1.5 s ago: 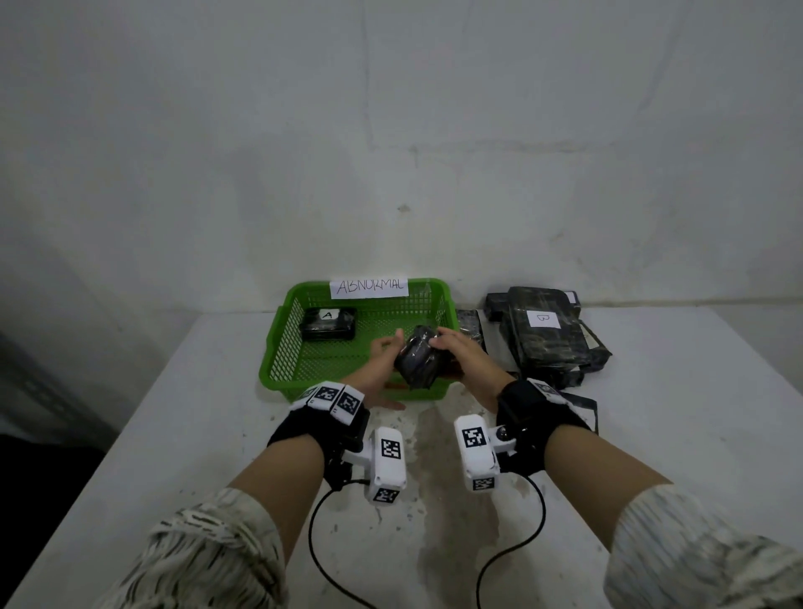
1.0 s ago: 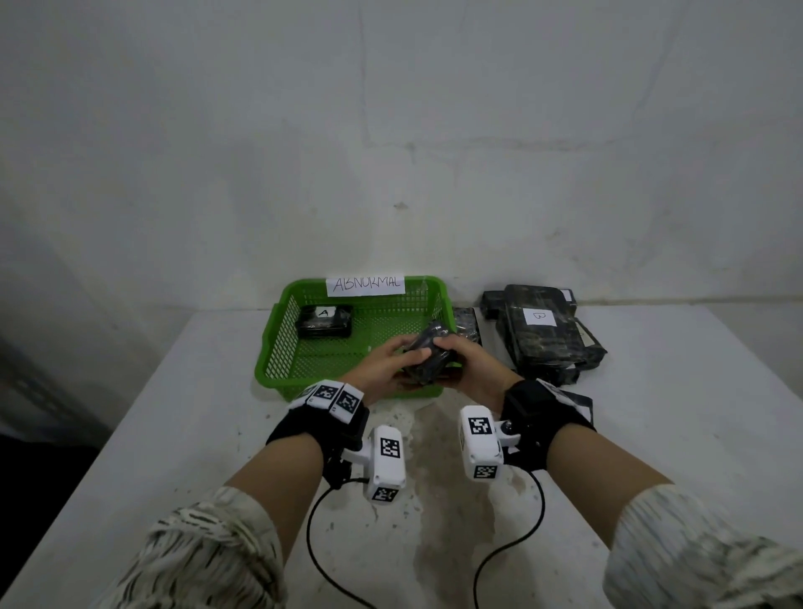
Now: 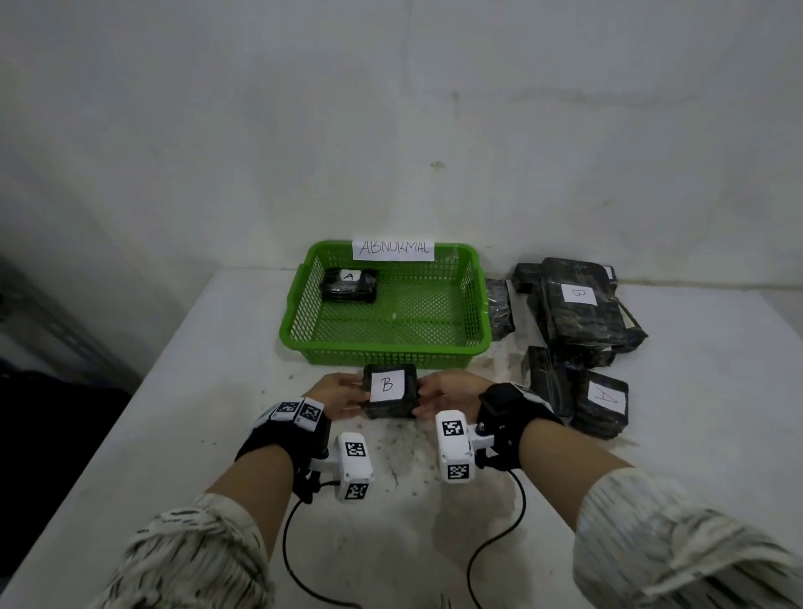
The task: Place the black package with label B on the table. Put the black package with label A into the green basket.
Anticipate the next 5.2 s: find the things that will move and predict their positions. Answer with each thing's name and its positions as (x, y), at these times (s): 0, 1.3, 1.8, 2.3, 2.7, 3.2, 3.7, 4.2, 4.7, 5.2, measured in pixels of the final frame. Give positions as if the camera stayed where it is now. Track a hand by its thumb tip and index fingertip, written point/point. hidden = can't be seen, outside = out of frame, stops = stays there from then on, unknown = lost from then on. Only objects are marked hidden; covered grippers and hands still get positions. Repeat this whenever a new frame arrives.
small black package labeled B: (390, 389) (420, 366) stops
long black package labeled A: (546, 380) hidden hidden (522, 348) (502, 350) (476, 337) (472, 335) (469, 333) (470, 320) (454, 329)
left hand: (367, 402)/(365, 387) (473, 338)/(461, 334) (479, 343)/(465, 347) (475, 321)/(470, 325) (483, 307)/(477, 305) (461, 306)/(454, 292) (466, 325)/(447, 300) (459, 336)/(443, 307) (455, 342)/(444, 313) (438, 315)/(436, 310)
right hand: (426, 391)/(418, 392) (507, 331)/(517, 310) (523, 383)/(527, 381) (511, 326)/(503, 319) (490, 316)/(483, 295) (472, 298)/(461, 298) (474, 313)/(467, 307) (463, 332)/(459, 322) (461, 342)/(464, 311) (480, 326)/(471, 331)

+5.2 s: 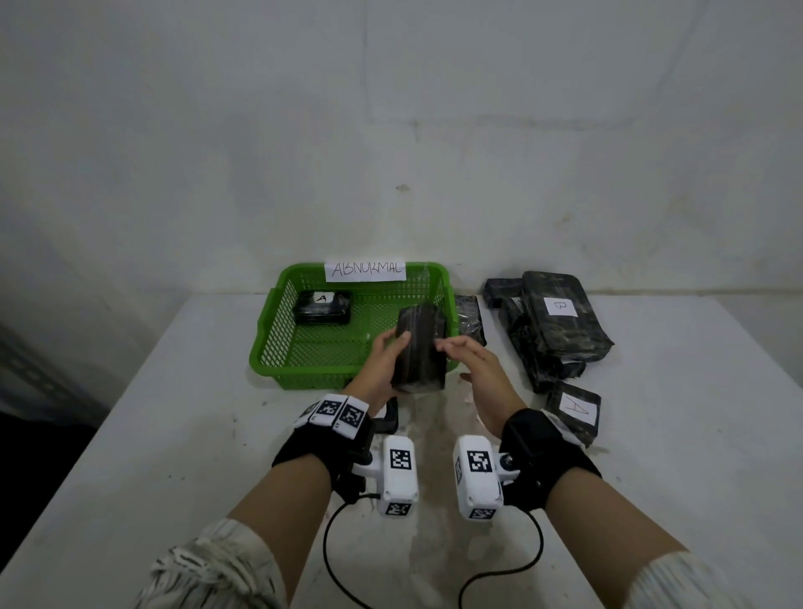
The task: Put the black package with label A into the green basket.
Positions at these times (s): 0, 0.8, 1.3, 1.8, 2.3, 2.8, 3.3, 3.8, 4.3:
long black package labeled A: (420, 348) (439, 367) (430, 349) (421, 347) (416, 337) (426, 305) (426, 306) (424, 301) (416, 303)
left hand: (407, 335)/(405, 329) (431, 337)/(415, 331) (432, 332)/(419, 316) (421, 341)/(406, 315) (407, 345)/(396, 306) (412, 283)/(410, 278) (424, 284)/(402, 276) (421, 294)/(403, 276) (415, 301)/(399, 282)
right hand: (447, 344)/(438, 349) (438, 333)/(442, 325) (436, 335)/(437, 325) (425, 347)/(432, 322) (421, 329)/(440, 314) (438, 267)/(436, 278) (439, 273)/(437, 271) (432, 281)/(426, 271) (416, 311)/(421, 283)

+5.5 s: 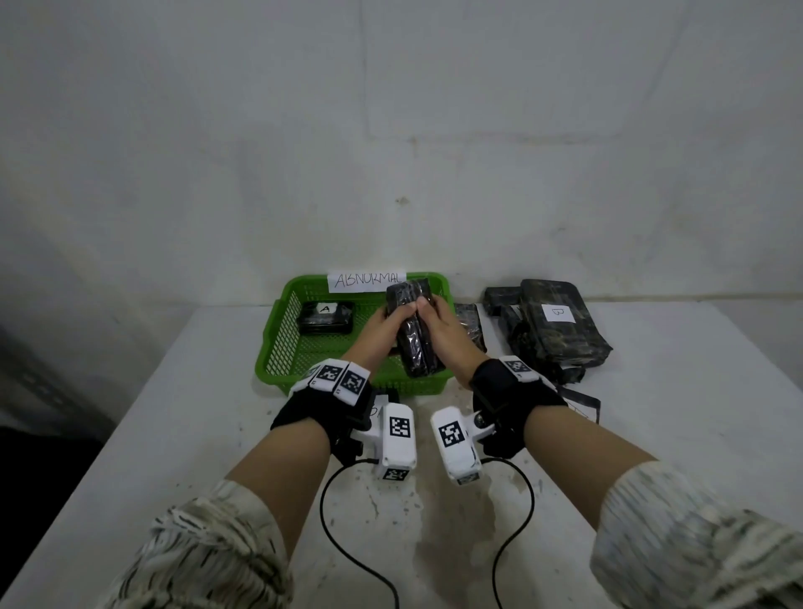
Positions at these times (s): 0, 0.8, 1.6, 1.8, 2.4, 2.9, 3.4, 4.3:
left hand: (414, 302)/(418, 302) (406, 317)/(389, 298) (406, 328)/(394, 302) (405, 323)/(399, 300) (404, 329)/(403, 303) (365, 296)/(389, 314) (409, 325)/(413, 309) (403, 315)/(402, 305)
right hand: (415, 295)/(419, 291) (411, 328)/(404, 313) (411, 324)/(411, 297) (411, 328)/(414, 297) (413, 319)/(416, 303) (402, 332)/(407, 325) (433, 298)/(426, 312) (411, 321)/(405, 324)

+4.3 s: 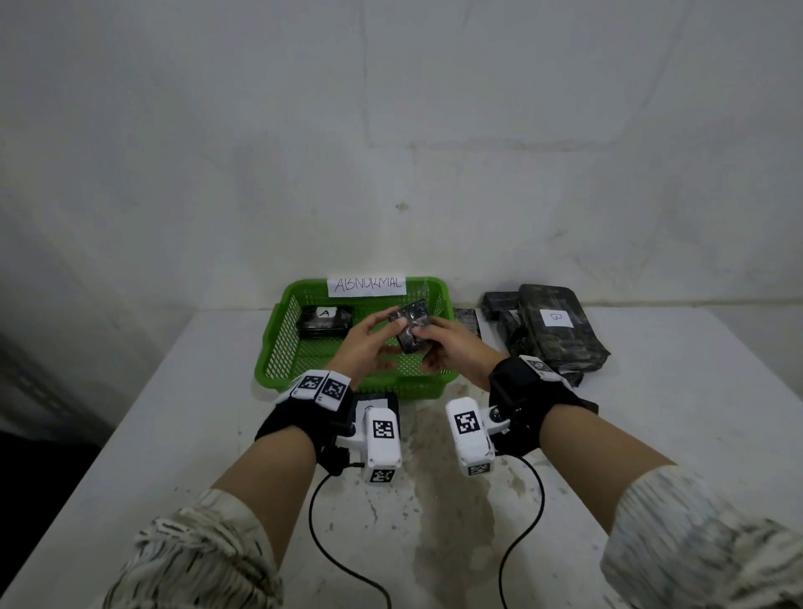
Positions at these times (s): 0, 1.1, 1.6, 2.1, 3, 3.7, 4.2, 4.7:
long black package labeled A: (413, 326) (378, 320) (385, 311) (396, 312) stops
small black package labeled A: (499, 304) (499, 304) (499, 304) (499, 304) (499, 304) (499, 298) (487, 273) (457, 338)
left hand: (403, 320)/(403, 310) (354, 320)/(341, 314) (292, 321)/(281, 313) (295, 324)/(298, 305) (439, 306)/(428, 299) (472, 307)/(464, 294) (461, 288)/(451, 277) (448, 328)/(441, 314)
right hand: (411, 326)/(405, 329) (397, 327)/(412, 324) (397, 309)/(417, 308) (409, 308)/(421, 319) (492, 296)/(503, 293) (489, 295)/(507, 290) (504, 259)/(486, 273) (458, 301)/(435, 338)

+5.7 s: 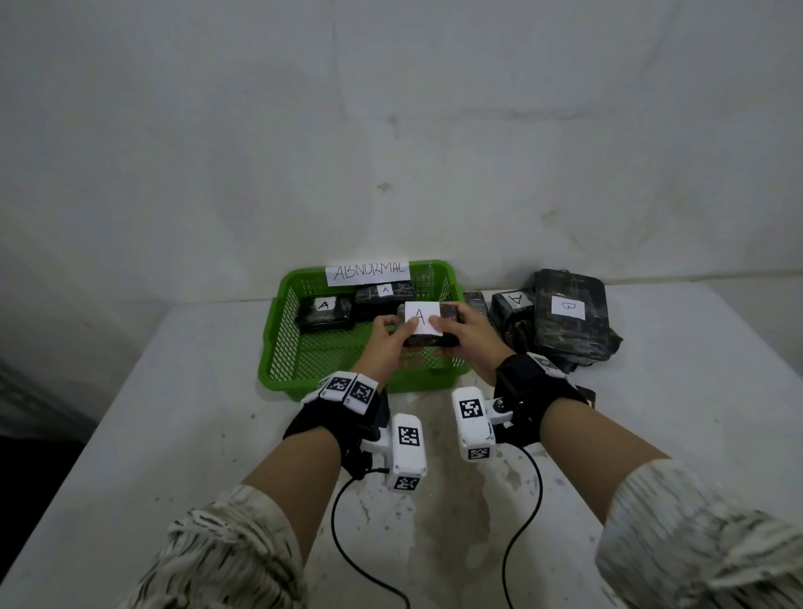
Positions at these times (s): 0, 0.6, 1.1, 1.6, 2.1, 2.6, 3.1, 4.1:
small black package labeled A: (428, 323) (435, 335) (427, 325) (427, 323) (410, 322) (411, 328) (425, 322) (411, 321)
left hand: (415, 319)/(404, 323) (434, 367)/(427, 306) (412, 311)/(416, 332) (412, 318)/(406, 313) (392, 322)/(383, 307) (422, 325)/(393, 317) (418, 306)/(431, 320) (395, 304)/(397, 304)
right hand: (428, 317)/(426, 312) (460, 297)/(431, 324) (431, 309)/(428, 303) (424, 324)/(427, 307) (434, 307)/(418, 303) (424, 333)/(417, 316) (431, 311)/(425, 312) (409, 332)/(421, 282)

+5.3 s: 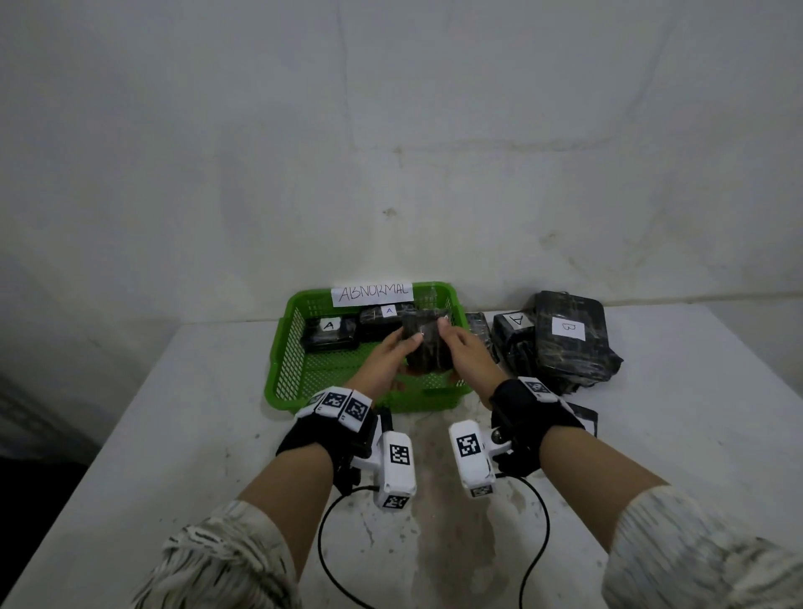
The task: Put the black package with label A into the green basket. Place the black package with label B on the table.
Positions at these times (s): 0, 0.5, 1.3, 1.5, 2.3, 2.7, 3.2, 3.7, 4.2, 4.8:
small black package labeled A: (427, 342) (421, 344) (417, 343) (421, 348) (401, 348) (357, 339) (335, 347) (316, 352) (322, 351) (330, 350)
left hand: (420, 335)/(418, 325) (410, 330)/(413, 340) (398, 326)/(422, 353) (404, 332)/(411, 343) (394, 365)/(393, 356) (342, 338)/(348, 342) (283, 351)/(265, 334) (281, 360)/(276, 356) (332, 348)/(309, 324) (471, 360)/(458, 336)
right hand: (441, 318)/(429, 335) (421, 340)/(424, 332) (422, 332)/(434, 331) (420, 337)/(436, 339) (405, 334)/(416, 325) (366, 339)/(379, 316) (340, 354)/(350, 358) (327, 352)/(331, 362) (381, 307)/(383, 305) (473, 347)/(484, 327)

